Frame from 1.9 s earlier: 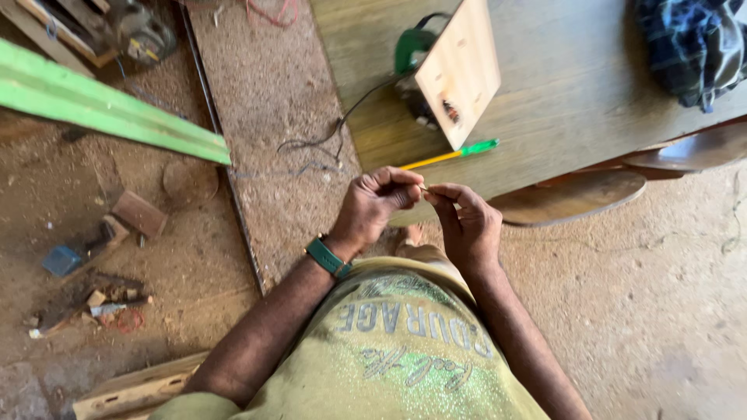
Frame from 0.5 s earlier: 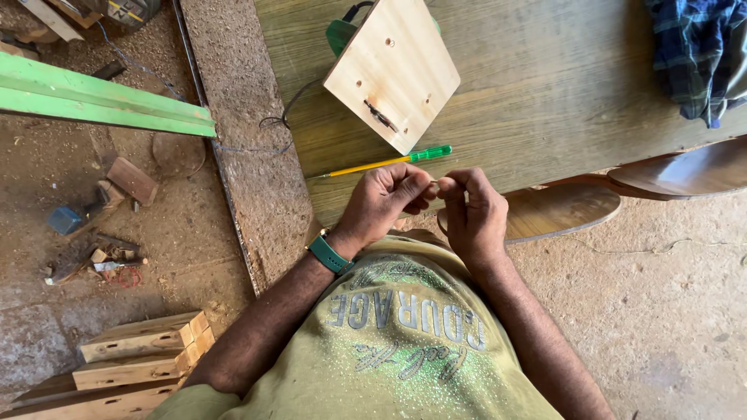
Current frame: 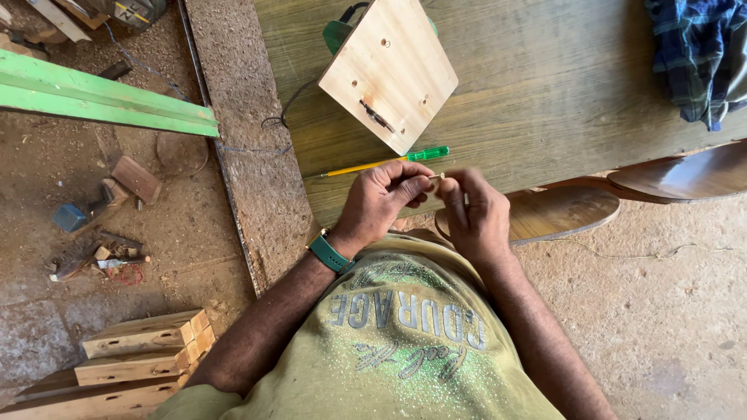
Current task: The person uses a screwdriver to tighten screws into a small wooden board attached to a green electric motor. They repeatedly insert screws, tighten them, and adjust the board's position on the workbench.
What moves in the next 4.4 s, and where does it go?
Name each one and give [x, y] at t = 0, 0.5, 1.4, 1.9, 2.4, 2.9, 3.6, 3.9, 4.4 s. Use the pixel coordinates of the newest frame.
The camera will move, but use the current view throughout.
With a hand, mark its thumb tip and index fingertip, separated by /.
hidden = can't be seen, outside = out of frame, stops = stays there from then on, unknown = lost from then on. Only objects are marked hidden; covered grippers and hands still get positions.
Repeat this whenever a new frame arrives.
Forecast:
yellow screwdriver with green handle: [382, 163] [382, 163] [382, 163] [382, 163] [382, 163] [382, 163] [353, 208] [350, 212] [367, 243]
small metal screw: [437, 176] [435, 183] [434, 180] [432, 180] [453, 149] [470, 155] stops
left hand: [425, 183]/[430, 176] [427, 189]/[430, 180] [422, 179]/[424, 171] [416, 185]/[416, 153] [369, 196]/[386, 169] [396, 397]/[416, 385] outside outside outside
right hand: [442, 180]/[444, 180] [440, 187]/[448, 179] [443, 182]/[445, 178] [443, 182]/[445, 176] [458, 150]/[463, 153] [431, 200]/[438, 176] [421, 215]/[424, 206] [420, 224]/[427, 212] [453, 262]/[457, 247]

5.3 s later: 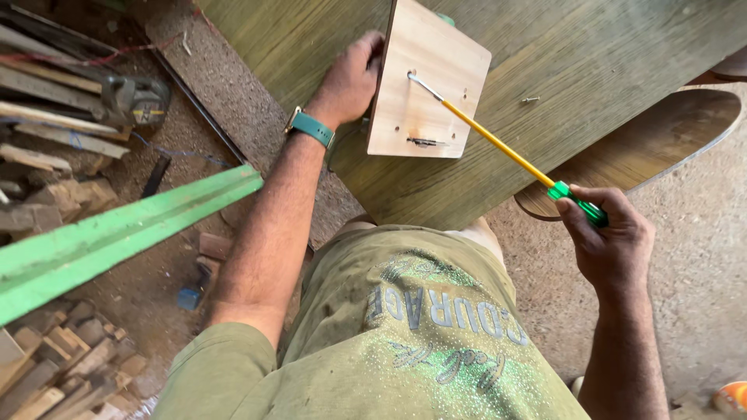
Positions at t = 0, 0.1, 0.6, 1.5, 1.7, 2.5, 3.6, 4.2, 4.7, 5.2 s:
yellow screwdriver with green handle: [509, 152] [507, 148] [505, 148] [537, 105] [505, 94] [536, 96] [564, 88] [548, 96] [540, 95] [558, 96]
wooden board attached to green electric motor: [426, 84] [426, 84] [426, 93] [427, 92] [424, 95] [428, 98] [428, 102] [428, 96] stops
small metal screw: [411, 75] [411, 75] [411, 75] [410, 79] [404, 82] [405, 88] [405, 90] [406, 83] [400, 84] [410, 86]
left hand: [382, 58]/[388, 52] [388, 69]/[392, 49] [391, 75]/[397, 69] [391, 81]/[397, 78] [394, 82]/[397, 77] [403, 88]/[408, 77] [379, 85]/[386, 86] [379, 70]/[371, 70] [353, 65]/[360, 68] [386, 80]/[408, 75]
right hand: [562, 202]/[572, 194] [563, 207]/[573, 199] [563, 220]/[573, 211] [626, 166]/[624, 152] [616, 151]/[616, 139] outside/[721, 135] outside outside/[733, 143] outside/[724, 134] outside/[720, 140]

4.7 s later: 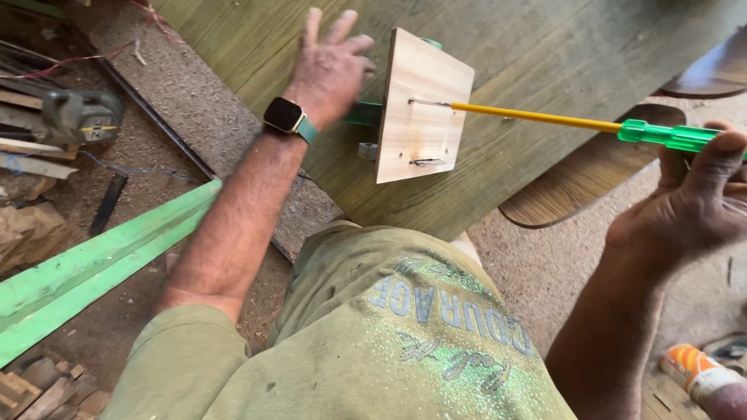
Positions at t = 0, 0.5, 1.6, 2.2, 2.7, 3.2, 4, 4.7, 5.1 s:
yellow screwdriver with green handle: [572, 121] [577, 120] [575, 115] [579, 109] stops
left hand: [351, 77]/[358, 80] [385, 92]/[405, 87] [385, 90]/[396, 80] [384, 95]/[396, 88] [385, 97]/[399, 93] [389, 95]/[399, 88] [388, 95]/[400, 93] [398, 91]/[402, 90] [397, 94]/[406, 80]
right hand: [729, 151]/[705, 147] [737, 142]/[702, 152] [745, 133]/[737, 119] [746, 131]/[735, 111] [743, 129]/[725, 115] outside/[746, 111] outside/[742, 117] outside outside

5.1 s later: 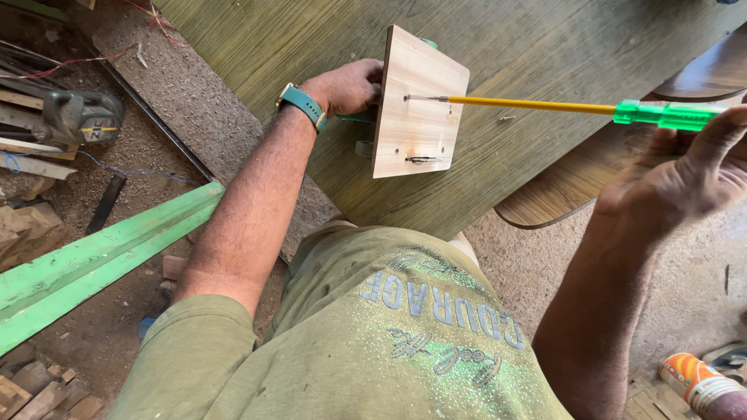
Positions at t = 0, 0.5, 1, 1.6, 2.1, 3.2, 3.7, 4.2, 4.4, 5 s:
yellow screwdriver with green handle: [570, 107] [533, 104] [538, 102] [585, 102] [591, 91] [584, 96] [587, 91] [591, 95] [591, 80] [553, 81]
wooden board attached to green electric motor: [419, 104] [401, 110] [399, 112] [432, 115] [430, 114] [435, 114] [435, 112] [433, 101] [428, 98] [443, 109]
small metal screw: [407, 97] [403, 97] [400, 97] [419, 102] [417, 100] [424, 98] [422, 99] [431, 93] [430, 88] [437, 100]
left hand: [390, 93]/[398, 80] [374, 84]/[388, 74] [373, 94]/[376, 87] [404, 94]/[403, 95] [401, 98]/[404, 94] [409, 93]/[415, 91] [402, 93]/[412, 90] [415, 83]/[423, 84] [417, 92]/[423, 87] [428, 88]/[430, 88]
right hand: [740, 124]/[741, 105] [707, 129]/[716, 109] [723, 108]/[742, 88] outside outside outside outside outside outside [619, 124]/[619, 125]

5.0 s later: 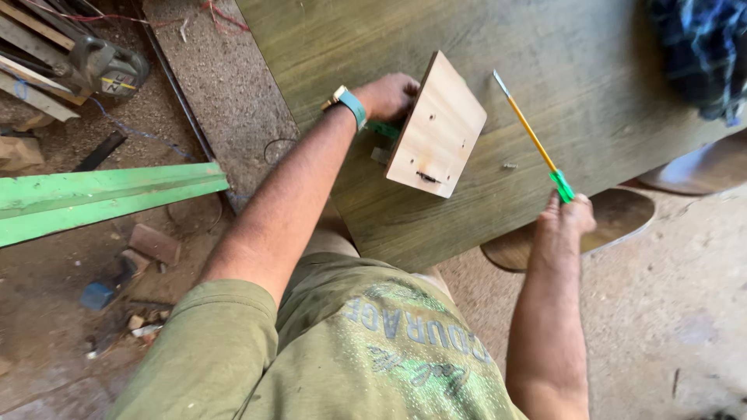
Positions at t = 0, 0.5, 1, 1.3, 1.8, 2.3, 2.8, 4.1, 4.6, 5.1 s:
yellow screwdriver with green handle: [535, 140] [514, 109] stops
wooden board attached to green electric motor: [435, 126] [450, 117] [454, 125] [454, 130] [453, 119] [453, 129] [450, 128] [448, 128] [445, 129] [452, 131]
left hand: [427, 102]/[428, 105] [439, 112]/[445, 114] [451, 116]/[458, 118] [454, 125]/[457, 124] [453, 119]/[454, 118] [451, 117]/[451, 113] [448, 120]/[450, 117] [448, 118]/[452, 115] [447, 116]/[451, 115] [452, 125]/[461, 121]
right hand: [581, 188]/[581, 190] [439, 140]/[456, 123] [438, 133]/[456, 119] [462, 126]/[456, 122] [424, 131]/[459, 119] [461, 127]/[463, 121] [462, 121]/[460, 122] [459, 116]/[458, 126] [457, 115]/[467, 110] [462, 121]/[476, 114]

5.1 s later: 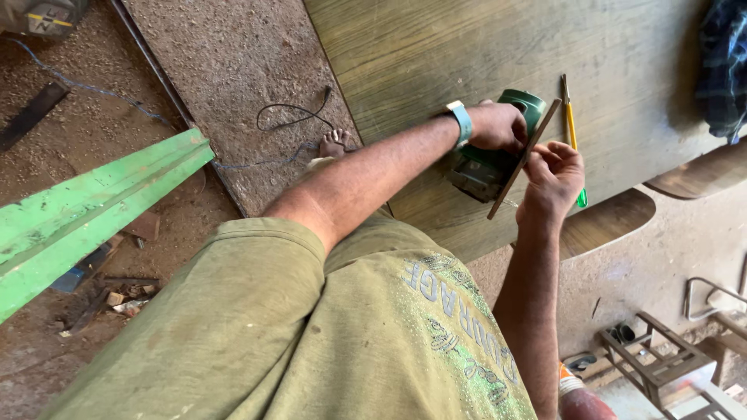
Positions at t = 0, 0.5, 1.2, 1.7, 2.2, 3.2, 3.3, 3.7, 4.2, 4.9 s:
wooden board attached to green electric motor: [518, 155] [520, 155] [514, 151] [516, 163] [510, 166] [506, 166] [504, 166] [504, 168] [503, 161] [503, 161]
left hand: [520, 149]/[523, 143] [523, 148]/[526, 143] [519, 143]/[519, 135] [519, 152]/[514, 147] [507, 152]/[505, 150] [503, 155]/[506, 150] [502, 154]/[505, 150] [506, 140]/[500, 141] [500, 133]/[494, 131] [499, 136]/[497, 129]
right hand: [536, 150]/[551, 144] [537, 149]/[549, 144] [533, 145]/[541, 147] [532, 154]/[543, 153] [526, 159]/[536, 156] [523, 161]/[530, 162] [522, 160]/[529, 162] [522, 161]/[530, 162] [520, 155]/[527, 154] [525, 152]/[525, 165]

